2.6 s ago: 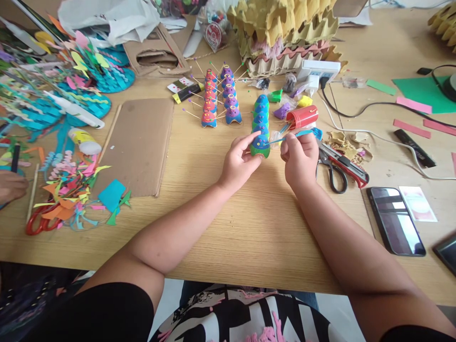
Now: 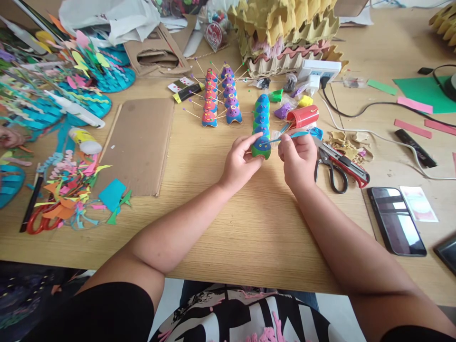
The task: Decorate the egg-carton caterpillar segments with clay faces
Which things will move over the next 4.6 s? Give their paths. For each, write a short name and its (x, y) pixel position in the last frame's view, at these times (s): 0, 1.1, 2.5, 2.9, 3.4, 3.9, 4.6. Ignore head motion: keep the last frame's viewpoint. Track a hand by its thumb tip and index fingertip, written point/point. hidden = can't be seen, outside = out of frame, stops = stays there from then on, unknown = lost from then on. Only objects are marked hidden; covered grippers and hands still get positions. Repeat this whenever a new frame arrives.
thin blue sculpting tool: (285, 138) (296, 132) (267, 153) (261, 157) (286, 133) (271, 144) (258, 139)
left hand: (266, 155)/(263, 133) (258, 169)/(262, 154) (268, 151)/(263, 148) (266, 151)/(261, 152) (261, 142)/(258, 146) (257, 134)/(255, 138) (239, 132)/(241, 133)
right hand: (285, 131)/(284, 140) (304, 117)/(299, 136) (272, 147)/(265, 152) (263, 154)/(257, 158) (288, 125)/(284, 135) (265, 142)/(263, 144) (278, 131)/(272, 144)

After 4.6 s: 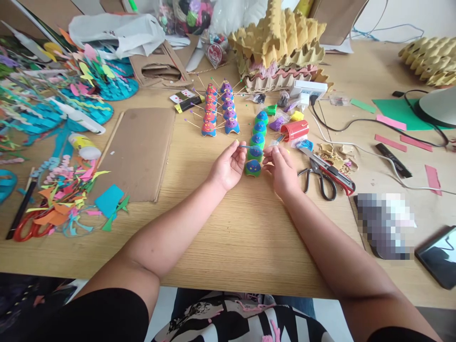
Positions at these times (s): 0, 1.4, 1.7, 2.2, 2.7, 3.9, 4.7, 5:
red plastic cup of tools: (294, 131) (288, 134) (302, 127) (302, 126) (299, 125) (307, 126) (313, 123) (313, 123)
right hand: (272, 142)/(266, 154) (288, 128)/(283, 128) (303, 117)/(303, 114) (313, 121)/(304, 121) (304, 116)/(304, 129) (302, 122)/(302, 112) (280, 138)/(283, 138) (331, 109)/(326, 107)

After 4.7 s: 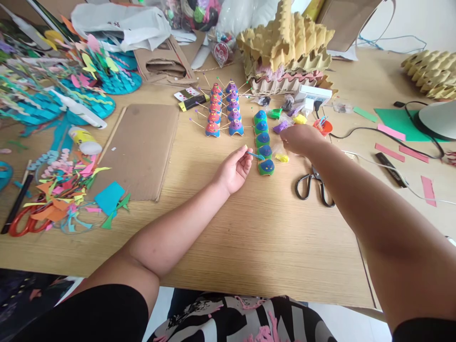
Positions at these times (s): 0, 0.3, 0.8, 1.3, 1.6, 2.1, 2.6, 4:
thin blue sculpting tool: (256, 156) (256, 154) (255, 155) (257, 155) (259, 155) (258, 156) (260, 158) (281, 166)
left hand: (245, 147)/(246, 149) (244, 147)/(245, 149) (244, 147)/(245, 149) (244, 146)/(246, 148) (245, 145)/(246, 148) (246, 147)/(247, 148) (247, 147)/(248, 149) (267, 159)/(263, 159)
right hand: (283, 142)/(286, 143) (336, 117)/(331, 114) (288, 138)/(287, 137) (267, 153)/(263, 146) (267, 160)/(263, 155) (302, 138)/(298, 139) (286, 153)/(282, 146) (273, 162)/(268, 155)

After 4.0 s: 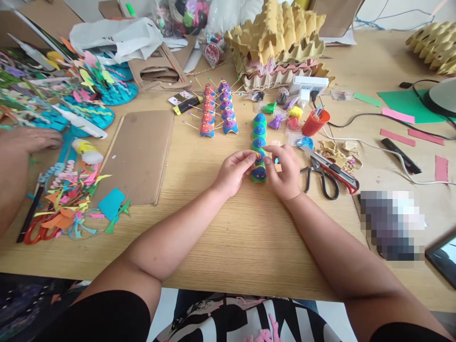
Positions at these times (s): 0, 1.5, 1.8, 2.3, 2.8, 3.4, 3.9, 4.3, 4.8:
thin blue sculpting tool: (274, 161) (280, 152) (282, 154) (276, 161) (278, 161) (281, 154) stops
right hand: (266, 157)/(261, 150) (266, 148)/(270, 155) (266, 150)/(268, 156) (259, 156)/(264, 164) (259, 156)/(262, 164) (265, 149)/(266, 156) (260, 150)/(264, 156) (266, 147)/(267, 160) (266, 150)/(265, 156)

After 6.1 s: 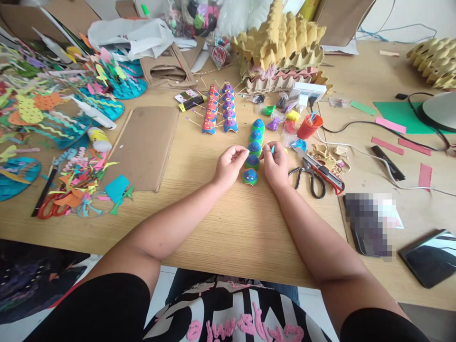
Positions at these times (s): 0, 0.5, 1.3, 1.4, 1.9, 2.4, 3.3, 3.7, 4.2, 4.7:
left hand: (250, 149)/(246, 152) (245, 145)/(241, 148) (246, 153)/(245, 154) (248, 153)/(246, 155) (250, 158)/(247, 160) (249, 160)/(249, 158) (253, 162)/(244, 164) (253, 163)/(244, 164) (254, 162)/(245, 164) (250, 153)/(245, 159)

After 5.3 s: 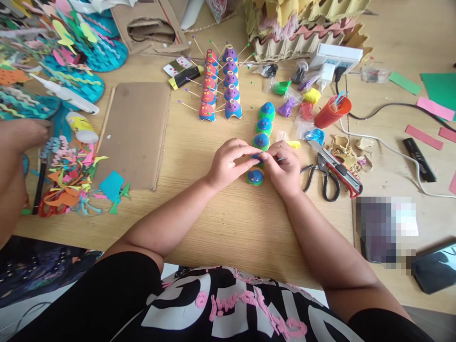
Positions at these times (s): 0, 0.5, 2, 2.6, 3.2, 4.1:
thin blue sculpting tool: (279, 160) (277, 163) (287, 152) stops
left hand: (258, 159)/(260, 153) (258, 159)/(259, 156) (255, 152)/(254, 151) (253, 151)/(254, 148) (254, 150)/(248, 151) (251, 145)/(252, 146)
right hand: (260, 152)/(263, 163) (257, 157)/(259, 165) (272, 143)/(269, 151) stops

